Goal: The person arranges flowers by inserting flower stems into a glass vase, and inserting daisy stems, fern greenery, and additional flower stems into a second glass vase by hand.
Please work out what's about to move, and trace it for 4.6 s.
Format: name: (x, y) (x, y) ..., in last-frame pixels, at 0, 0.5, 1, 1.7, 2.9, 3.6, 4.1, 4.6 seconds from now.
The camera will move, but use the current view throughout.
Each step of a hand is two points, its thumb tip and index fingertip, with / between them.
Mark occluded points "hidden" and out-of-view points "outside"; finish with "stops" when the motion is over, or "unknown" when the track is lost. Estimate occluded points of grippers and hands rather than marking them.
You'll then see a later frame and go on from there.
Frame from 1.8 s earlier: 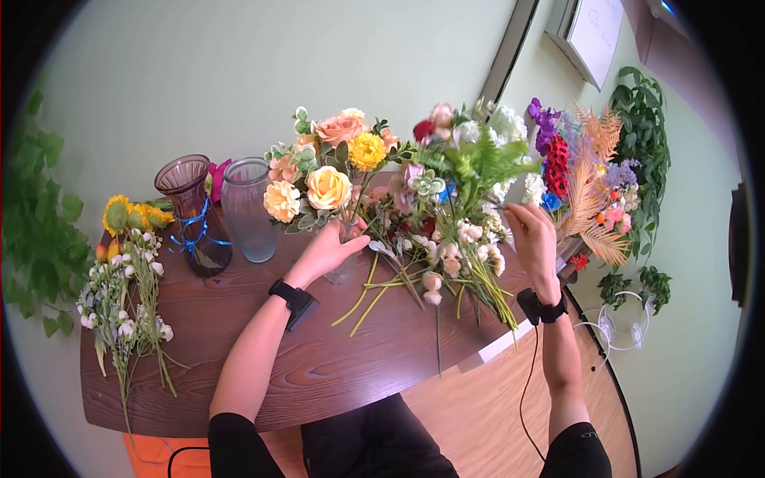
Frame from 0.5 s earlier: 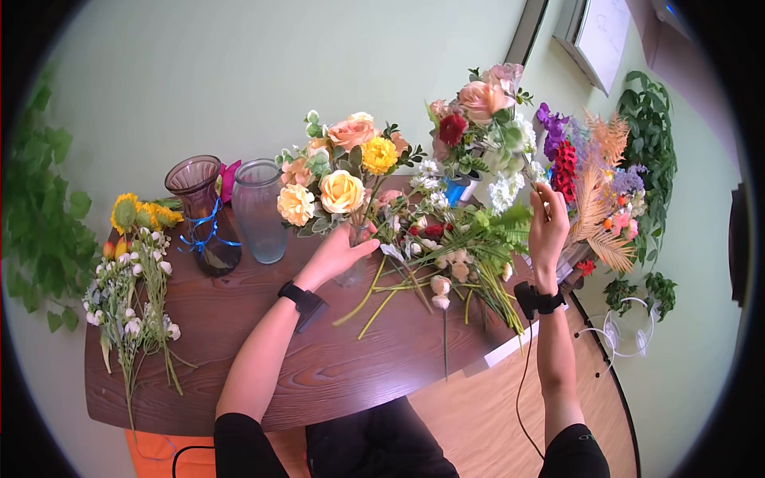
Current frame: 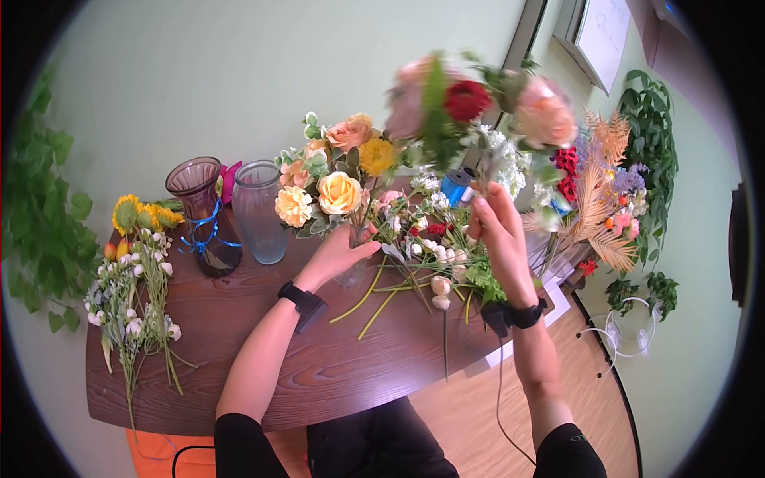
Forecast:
pink and lilac flower bouquet: (476, 114) (533, 133) (566, 175) (528, 158) (478, 124) (528, 164) (488, 188) hidden
right hand: (482, 197)/(474, 190) (423, 148)/(412, 151) (506, 126)/(480, 141) (447, 187)/(449, 189) (425, 190)/(433, 208) (436, 160)/(423, 175) (475, 283)/(470, 281) unknown

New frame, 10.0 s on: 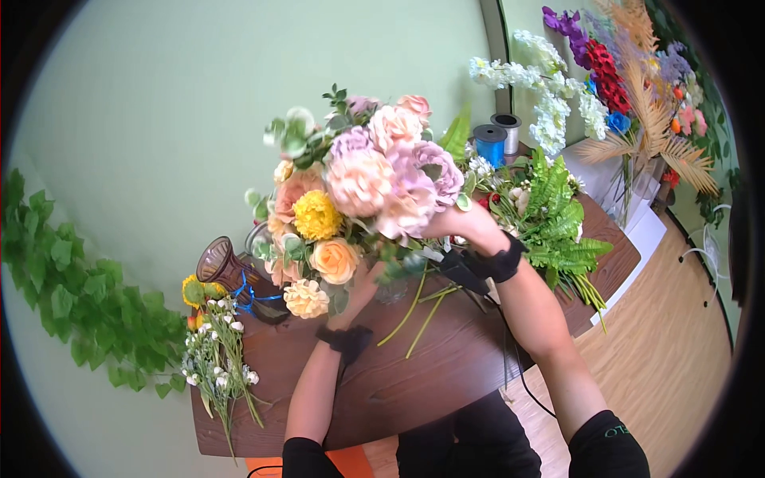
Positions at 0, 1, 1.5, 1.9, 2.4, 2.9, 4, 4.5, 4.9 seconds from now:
pink and lilac flower bouquet: hidden (367, 189) (338, 177) (340, 147) (338, 133) stops
peach and yellow flower bouquet: (311, 241) (311, 241) (298, 240) (313, 210) (309, 201) stops
small clear glass vase: (390, 284) (390, 284) (370, 270) (373, 252) (363, 255) (363, 255) (363, 255) (363, 255) hidden
frosted bluish glass vase: hidden hidden hidden hidden hidden (307, 275) (300, 275) (316, 297) (335, 312)
left hand: (387, 261)/(386, 251) (380, 256)/(379, 254) (364, 246)/(367, 249) (361, 221)/(357, 228) (361, 249)/(333, 236) (264, 312)/(248, 307) (322, 285)/(281, 267) (323, 336)/(314, 285) (327, 359)/(333, 297)

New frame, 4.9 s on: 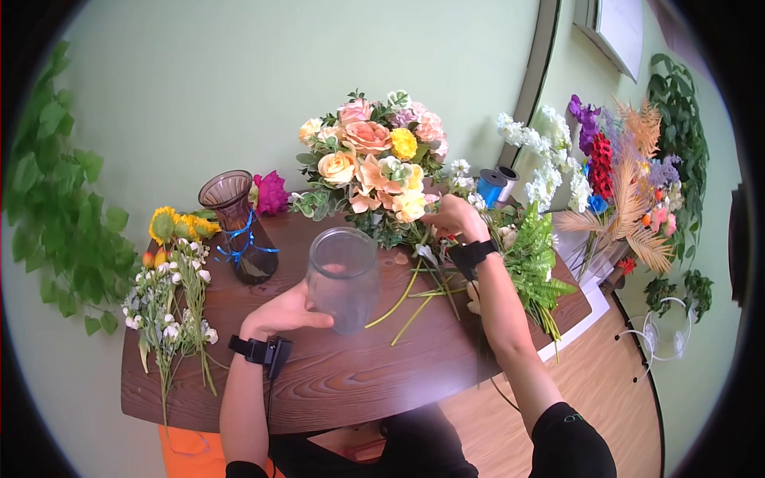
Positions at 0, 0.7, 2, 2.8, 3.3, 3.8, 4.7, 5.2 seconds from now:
frosted bluish glass vase: (343, 281) hidden (358, 288) stops
white daisy stem: (459, 182) (549, 131) (233, 148) stops
green fern bunch: (532, 257) (532, 257) (532, 257) (526, 263) (555, 183) (621, 146) (592, 82) (602, 82)
right hand: (424, 216)/(443, 225) (544, 134)/(533, 131) (364, 239)/(351, 219) (508, 250)/(508, 242) (522, 200)/(521, 193) (611, 151)/(610, 134) (533, 133)/(534, 126) (543, 133)/(544, 126)

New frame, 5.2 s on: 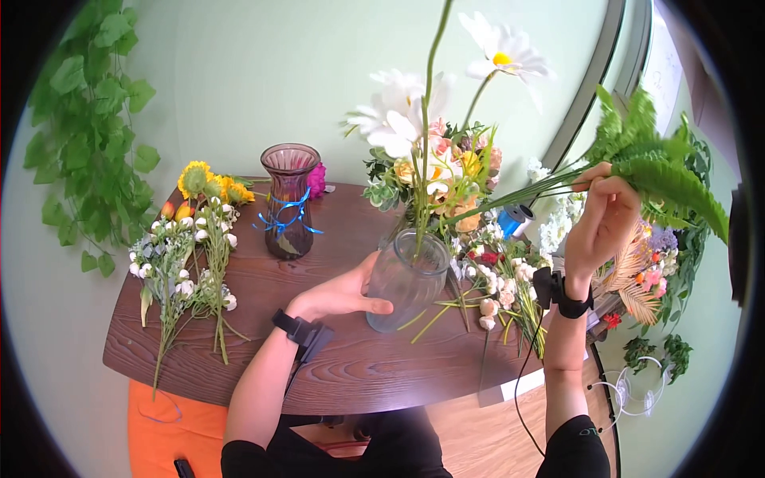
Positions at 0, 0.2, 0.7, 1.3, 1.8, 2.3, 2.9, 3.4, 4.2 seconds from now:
green fern bunch: (639, 161) (620, 158) (486, 182) (483, 190) (490, 200) stops
right hand: (595, 185)/(598, 181) (560, 196)/(561, 194) (450, 264)/(445, 260) (471, 260)/(461, 245) (522, 267)/(511, 255) (493, 280)/(484, 267) (510, 270)/(507, 261) (525, 272)/(526, 267) (544, 261)/(543, 256)

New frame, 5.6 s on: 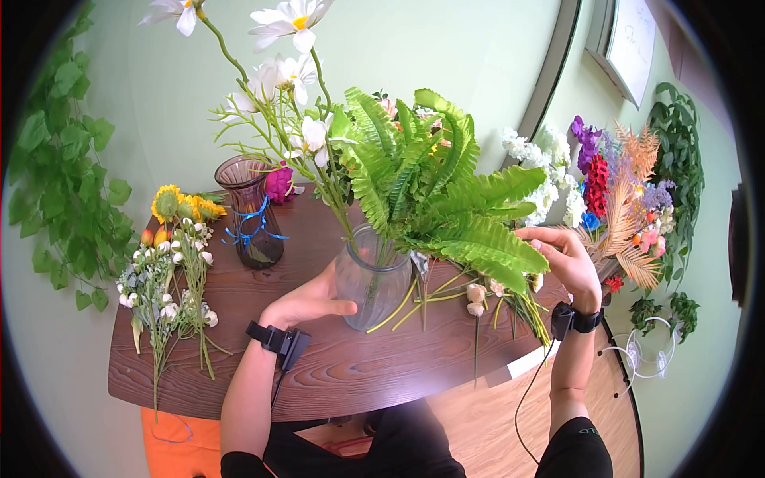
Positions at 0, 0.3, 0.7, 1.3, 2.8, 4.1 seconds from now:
red flower stem: hidden hidden hidden (496, 49) (347, 209) (366, 201)
right hand: (532, 244)/(518, 236) (540, 240)/(526, 236) (597, 226)/(590, 211) (498, 250)/(490, 237) (430, 205)/(418, 205) (432, 234)/(432, 214)

